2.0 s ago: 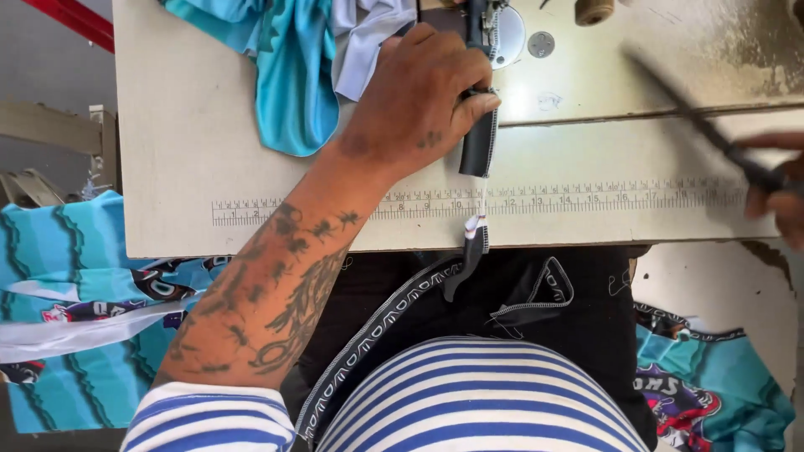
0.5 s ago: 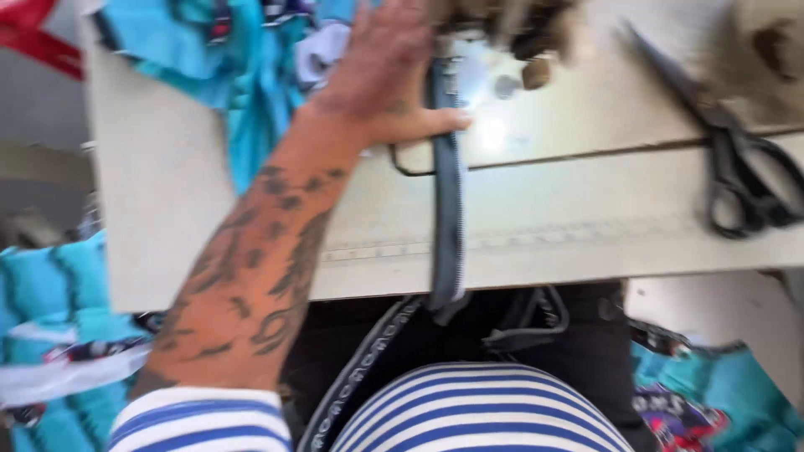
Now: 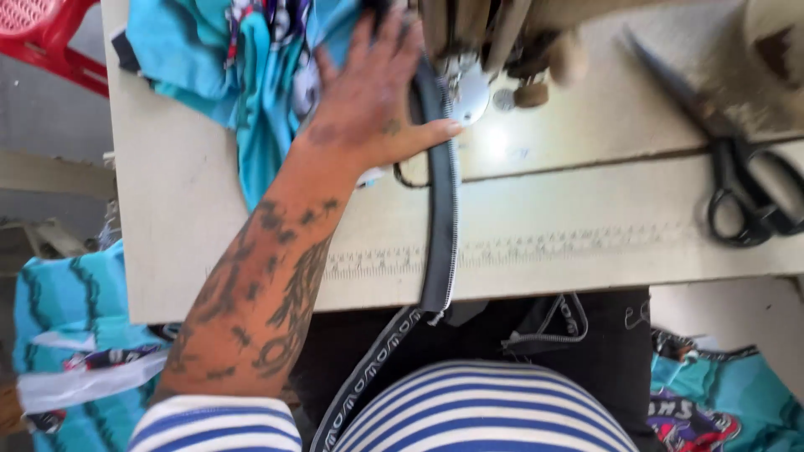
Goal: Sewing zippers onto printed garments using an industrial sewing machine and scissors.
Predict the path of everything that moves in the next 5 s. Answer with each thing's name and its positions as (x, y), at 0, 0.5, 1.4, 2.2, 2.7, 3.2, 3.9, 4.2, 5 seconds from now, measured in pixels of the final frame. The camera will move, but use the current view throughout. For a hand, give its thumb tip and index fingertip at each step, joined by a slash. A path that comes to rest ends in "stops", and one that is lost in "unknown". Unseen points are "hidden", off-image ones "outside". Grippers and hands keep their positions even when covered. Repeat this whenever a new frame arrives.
turquoise printed garment with black trim: (258, 75) (181, 137) hidden (254, 299) (270, 301) (299, 311) (268, 251) (274, 251) (293, 225)
large black tailor's scissors: (726, 144) (724, 158) (720, 179) (717, 148) stops
left hand: (460, 125)/(410, 35) (361, 209)/(296, 120) unknown

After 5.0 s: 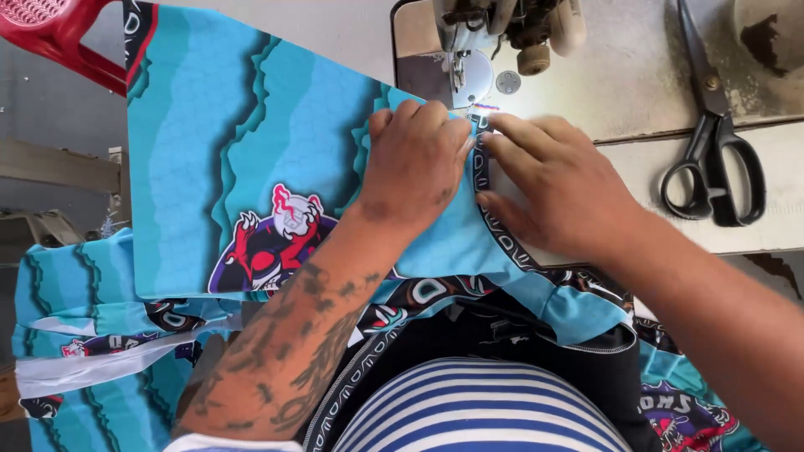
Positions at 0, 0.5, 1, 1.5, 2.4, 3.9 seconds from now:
turquoise printed garment with black trim: (308, 188) (308, 179) (306, 182) (315, 191) (310, 179) (293, 154)
left hand: (465, 144)/(448, 155) (467, 173)/(462, 116) (465, 171)/(464, 115) (466, 160)/(468, 102) (461, 176)/(469, 126) (473, 177)/(470, 130)
right hand: (483, 205)/(489, 150) (482, 155)/(470, 94) (476, 149)/(468, 87) (482, 142)/(472, 68) (520, 200)/(497, 178) (532, 249)/(511, 221)

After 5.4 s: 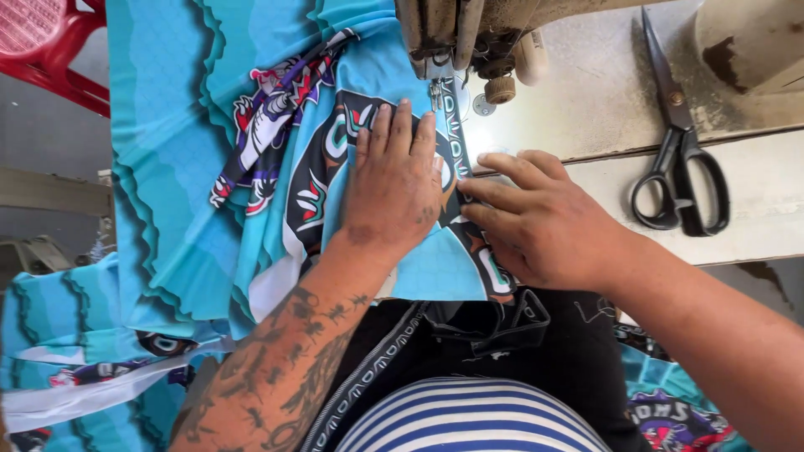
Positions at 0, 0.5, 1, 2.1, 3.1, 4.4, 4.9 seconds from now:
turquoise printed garment with black trim: (276, 163) (279, 136) (269, 140) (265, 130) (256, 131) (227, 94) (179, 103)
left hand: (438, 160)/(428, 114) (428, 116)/(431, 71) (407, 102)/(434, 73) (423, 80)/(447, 61) (414, 98)/(430, 82) (463, 132)/(428, 42) (352, 121)/(294, 55)
right hand: (486, 234)/(462, 208) (483, 198)/(468, 182) (470, 198)/(458, 147) (456, 172)/(456, 150) (481, 241)/(463, 189) unknown

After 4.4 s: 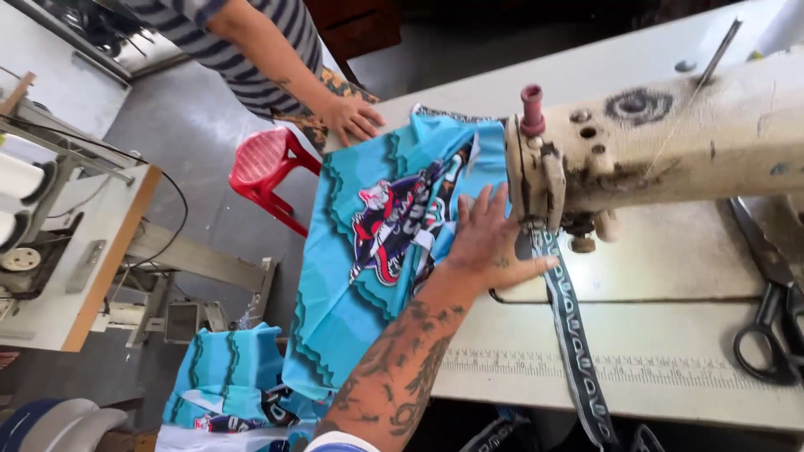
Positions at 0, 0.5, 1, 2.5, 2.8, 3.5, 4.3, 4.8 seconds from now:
turquoise printed garment with black trim: (389, 232) (360, 236) (330, 281) (362, 346) (343, 319) (409, 320) (402, 323) (392, 316)
large black tailor's scissors: (773, 289) (773, 289) (799, 323) hidden (706, 260) (706, 260) hidden hidden
left hand: (559, 270)/(532, 203) (470, 254)/(434, 208) (426, 308)/(400, 261) (359, 280)/(354, 255) (413, 310)/(418, 281) (396, 176)/(389, 157) (533, 416)/(536, 403) (526, 413)/(537, 403)

